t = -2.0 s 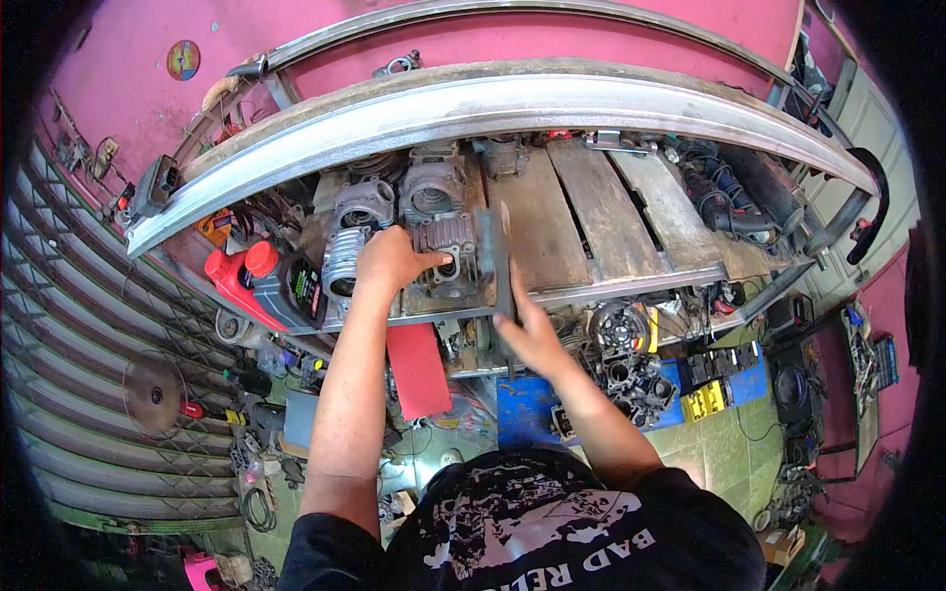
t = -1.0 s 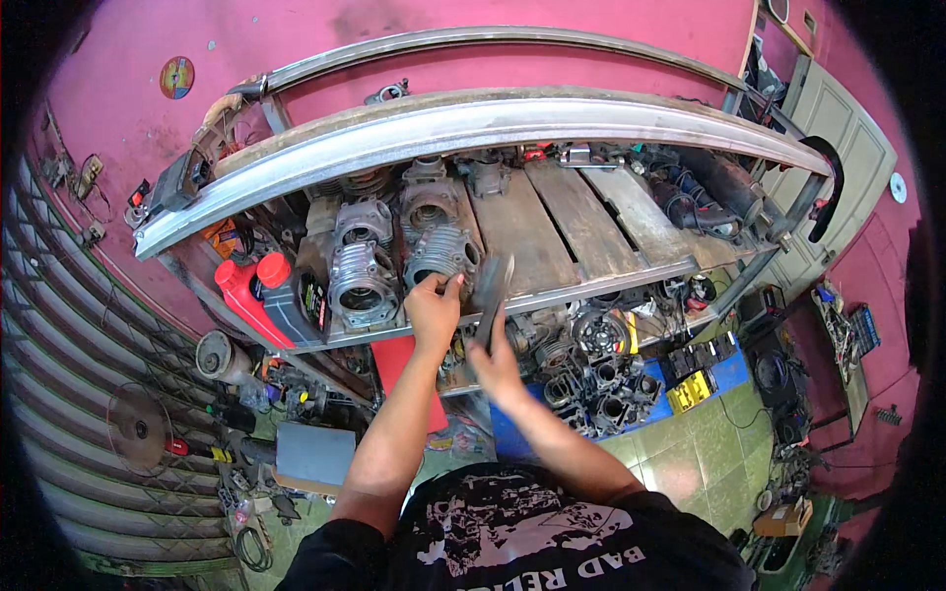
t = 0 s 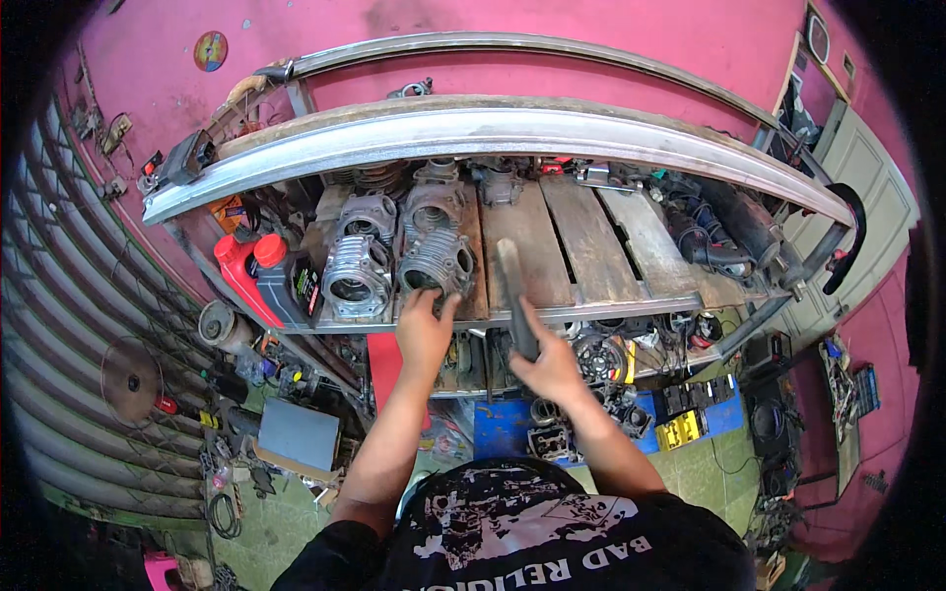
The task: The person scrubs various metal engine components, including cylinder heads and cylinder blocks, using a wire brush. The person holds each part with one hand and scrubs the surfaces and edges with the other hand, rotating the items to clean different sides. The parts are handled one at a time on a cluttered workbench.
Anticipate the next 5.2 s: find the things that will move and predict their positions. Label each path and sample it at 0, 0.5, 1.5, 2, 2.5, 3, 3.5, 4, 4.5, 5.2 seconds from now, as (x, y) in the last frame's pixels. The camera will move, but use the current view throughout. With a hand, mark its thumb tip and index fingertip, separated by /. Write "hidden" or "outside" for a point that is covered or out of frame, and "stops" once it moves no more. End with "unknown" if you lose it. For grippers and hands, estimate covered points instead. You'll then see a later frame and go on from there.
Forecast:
wire brush: (516, 298) (532, 265) (536, 267) (536, 267) (535, 273) (553, 295) (478, 306) (492, 324) (452, 311) (465, 302)
finned cylinder head with round opening: (438, 266) (429, 282) (454, 292) (443, 286) (445, 288) (449, 287) (446, 282) (450, 285) (444, 283) (430, 291)
left hand: (460, 301)/(436, 293) (432, 336)/(423, 313) (444, 280)/(437, 282) (409, 278)/(414, 296) (415, 284)/(414, 301) (415, 282)/(414, 304) (416, 282)/(423, 302) (430, 293)/(432, 308) (416, 293)/(424, 310) (407, 293)/(414, 315)
right hand: (512, 355)/(526, 296) (539, 306)/(532, 273) (478, 295)/(488, 259) (457, 258)/(464, 235) (554, 314)/(564, 285) (541, 345)/(566, 323) (466, 366)/(485, 335) (474, 380)/(497, 349) (452, 369)/(464, 336) (464, 364)/(477, 330)

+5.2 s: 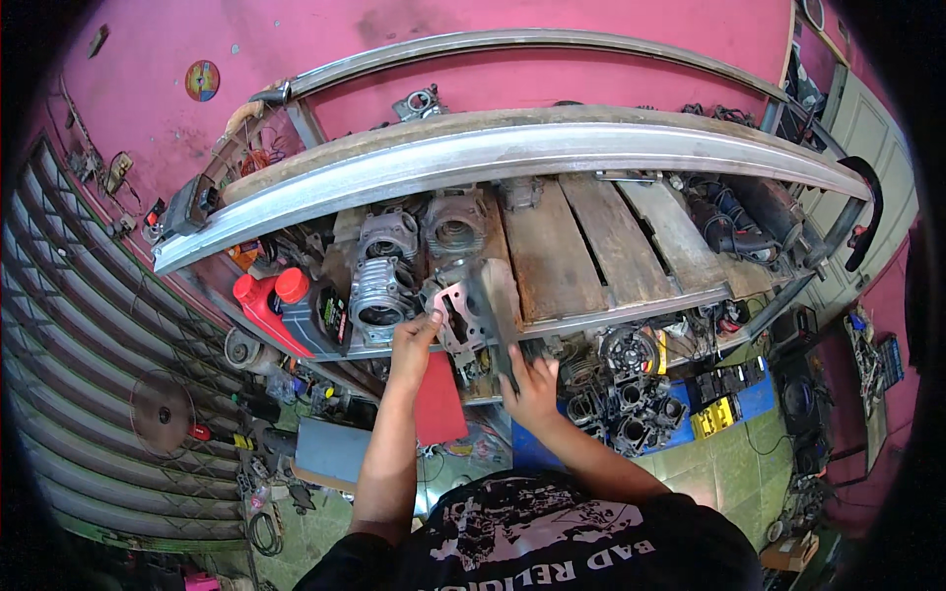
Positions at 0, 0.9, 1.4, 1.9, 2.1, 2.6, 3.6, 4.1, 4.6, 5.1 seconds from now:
wire brush: (498, 316) (529, 328) (527, 330) (501, 331) (485, 310) (483, 319) (572, 258) stops
finned cylinder head with round opening: (461, 307) (472, 304) (470, 304) (463, 305) (462, 305) (461, 299) (468, 300) (455, 295) (471, 274) (467, 292)
left hand: (438, 312)/(447, 333) (440, 315)/(449, 333) (449, 314)/(454, 336) (453, 313)/(460, 328) (456, 313)/(463, 328) (454, 312)/(459, 334) (467, 331)/(456, 326) (481, 326)/(465, 330) (486, 314)/(482, 292) (468, 347)/(475, 326)
right hand: (501, 376)/(512, 343) (521, 381)/(540, 348) (517, 387)/(539, 351) (500, 397)/(516, 358) (485, 376)/(502, 336) (485, 387)/(499, 348) (592, 294)/(573, 268) (498, 297)/(467, 279) (518, 298)/(504, 276) (494, 348)/(498, 322)

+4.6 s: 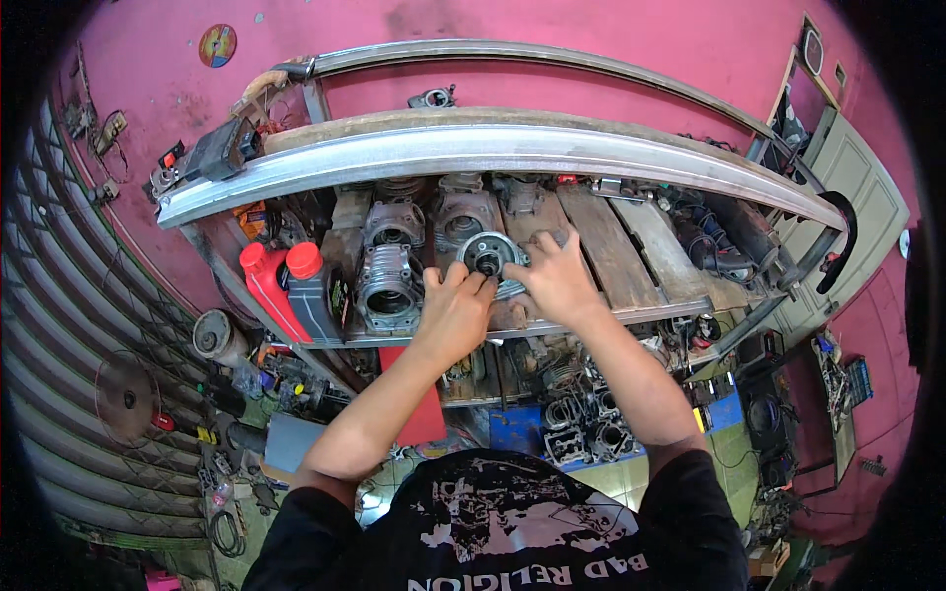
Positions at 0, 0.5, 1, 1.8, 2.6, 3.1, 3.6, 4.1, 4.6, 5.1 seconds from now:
finned cylinder head with round opening: (489, 266) (479, 285) (470, 282) (467, 270) stops
cylinder head with open rectangular top: (566, 449) (566, 449) (566, 449) (566, 449) (566, 449) (566, 449) (566, 441) (563, 442) (540, 497) (560, 402)
left hand: (493, 308)/(491, 286) (469, 342)/(478, 321) (457, 342)/(471, 312) (469, 335)/(461, 298) (427, 438)/(430, 430) (444, 493)/(441, 491) (553, 479)/(545, 464) (552, 472)/(548, 465) (529, 515)/(519, 510) (528, 448)/(529, 438)
right hand: (523, 295)/(512, 273) (493, 344)/(499, 319) (487, 336)/(488, 312) (482, 320)/(481, 299) (573, 488)/(580, 477) (593, 523)/(597, 513) (565, 469)/(561, 459) (558, 466)/(558, 467) (538, 519)/(539, 511) (554, 440)/(550, 433)

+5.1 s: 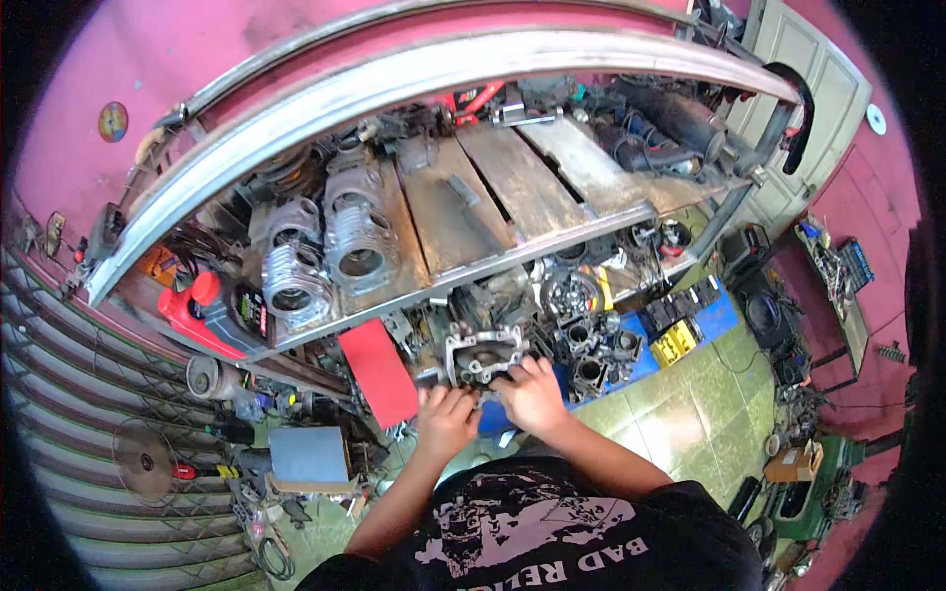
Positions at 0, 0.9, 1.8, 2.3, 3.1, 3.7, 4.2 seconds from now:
wire brush: (476, 211) hidden (498, 197) (525, 210) (498, 208) (492, 190) (512, 205)
cylinder head with open rectangular top: (485, 356) (435, 239) (439, 234) (444, 232) (450, 226) (457, 223) (460, 221)
left hand: (478, 408)/(473, 399) (423, 251)/(409, 243) (422, 248)/(406, 240) (436, 244)/(418, 235) (449, 240)/(435, 234) (452, 237)/(439, 230) (447, 235)/(438, 220)
right hand: (503, 394)/(498, 387) (460, 242)/(444, 207) (541, 221)/(534, 195) (547, 234)/(556, 212) (518, 239)/(512, 205) (513, 226)/(512, 195) (530, 240)/(526, 204)

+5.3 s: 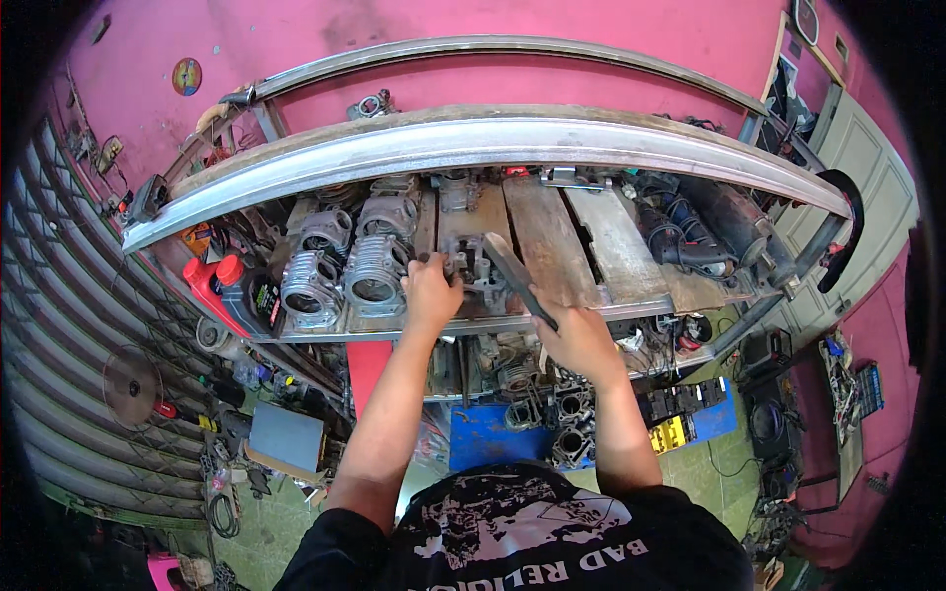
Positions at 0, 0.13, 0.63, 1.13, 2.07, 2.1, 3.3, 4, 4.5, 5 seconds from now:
wire brush: (517, 279) (511, 276) (509, 253) (529, 284) (544, 305) (548, 305) (520, 261) (471, 220) (450, 233) (448, 233)
cylinder head with open rectangular top: (476, 272) (473, 272) (474, 264) (485, 265) (465, 270) (468, 270) (475, 265) (466, 261) (468, 257) (484, 254)
left hand: (457, 277)/(444, 261) (457, 277)/(443, 259) (463, 280)/(447, 260) (467, 273)/(450, 253) (451, 234)/(453, 225) (454, 235)/(455, 224) (454, 270)/(444, 258) (459, 270)/(451, 262) (468, 289)/(459, 273) (470, 293)/(466, 276)
right hand: (533, 317)/(535, 283) (522, 313)/(530, 281) (505, 292)/(520, 262) (521, 325)/(539, 289) (556, 348)/(561, 311) (555, 347)/(561, 311) (531, 299)/(538, 265) (478, 257)/(487, 226) (467, 278)/(463, 243) (454, 275)/(462, 243)

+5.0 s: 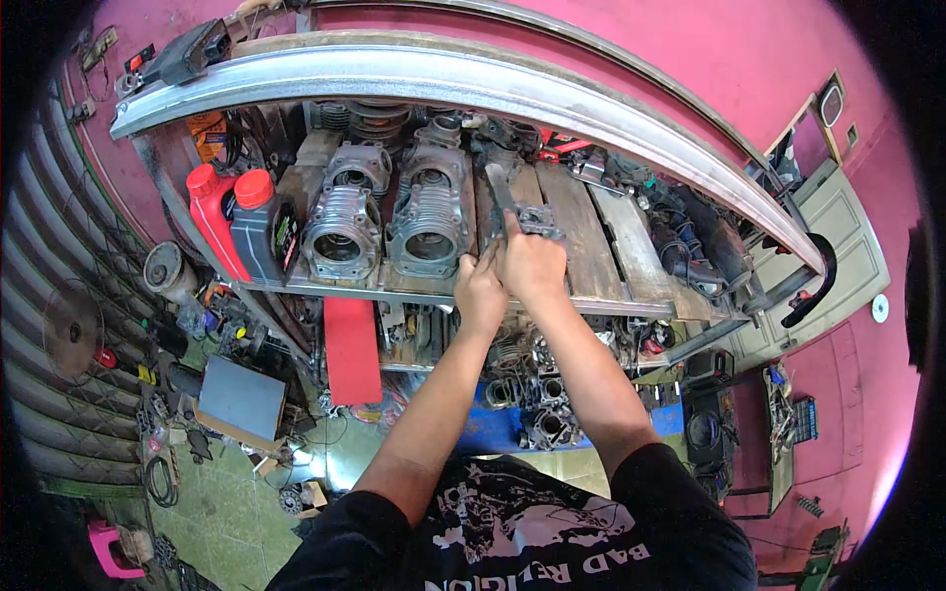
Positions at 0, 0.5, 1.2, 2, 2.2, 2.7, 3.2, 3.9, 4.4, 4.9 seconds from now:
wire brush: (503, 202) (544, 209) (543, 241) (545, 209) (565, 243) (572, 257) (594, 308) (579, 308) (569, 305) (567, 286)
cylinder head with open rectangular top: (529, 230) (518, 240) (506, 239) (507, 234) (503, 240) (504, 237) (509, 236) (513, 250) (513, 253) (533, 250)
left hand: (507, 266)/(506, 249) (514, 265)/(508, 249) (496, 261)/(492, 246) (488, 261)/(486, 246) (480, 261)/(477, 247) (478, 259)/(476, 244) (509, 285)/(505, 248) (500, 280)/(503, 263) (488, 302)/(502, 264) (519, 280)/(529, 233)
right hand: (503, 246)/(512, 215) (549, 252)/(560, 221) (538, 290)/(553, 251) (551, 260)/(555, 223) (566, 287)/(571, 252) (574, 301)/(581, 264) (601, 349)/(604, 319) (587, 364)/(594, 326) (575, 360)/(585, 323) (561, 345)/(583, 305)

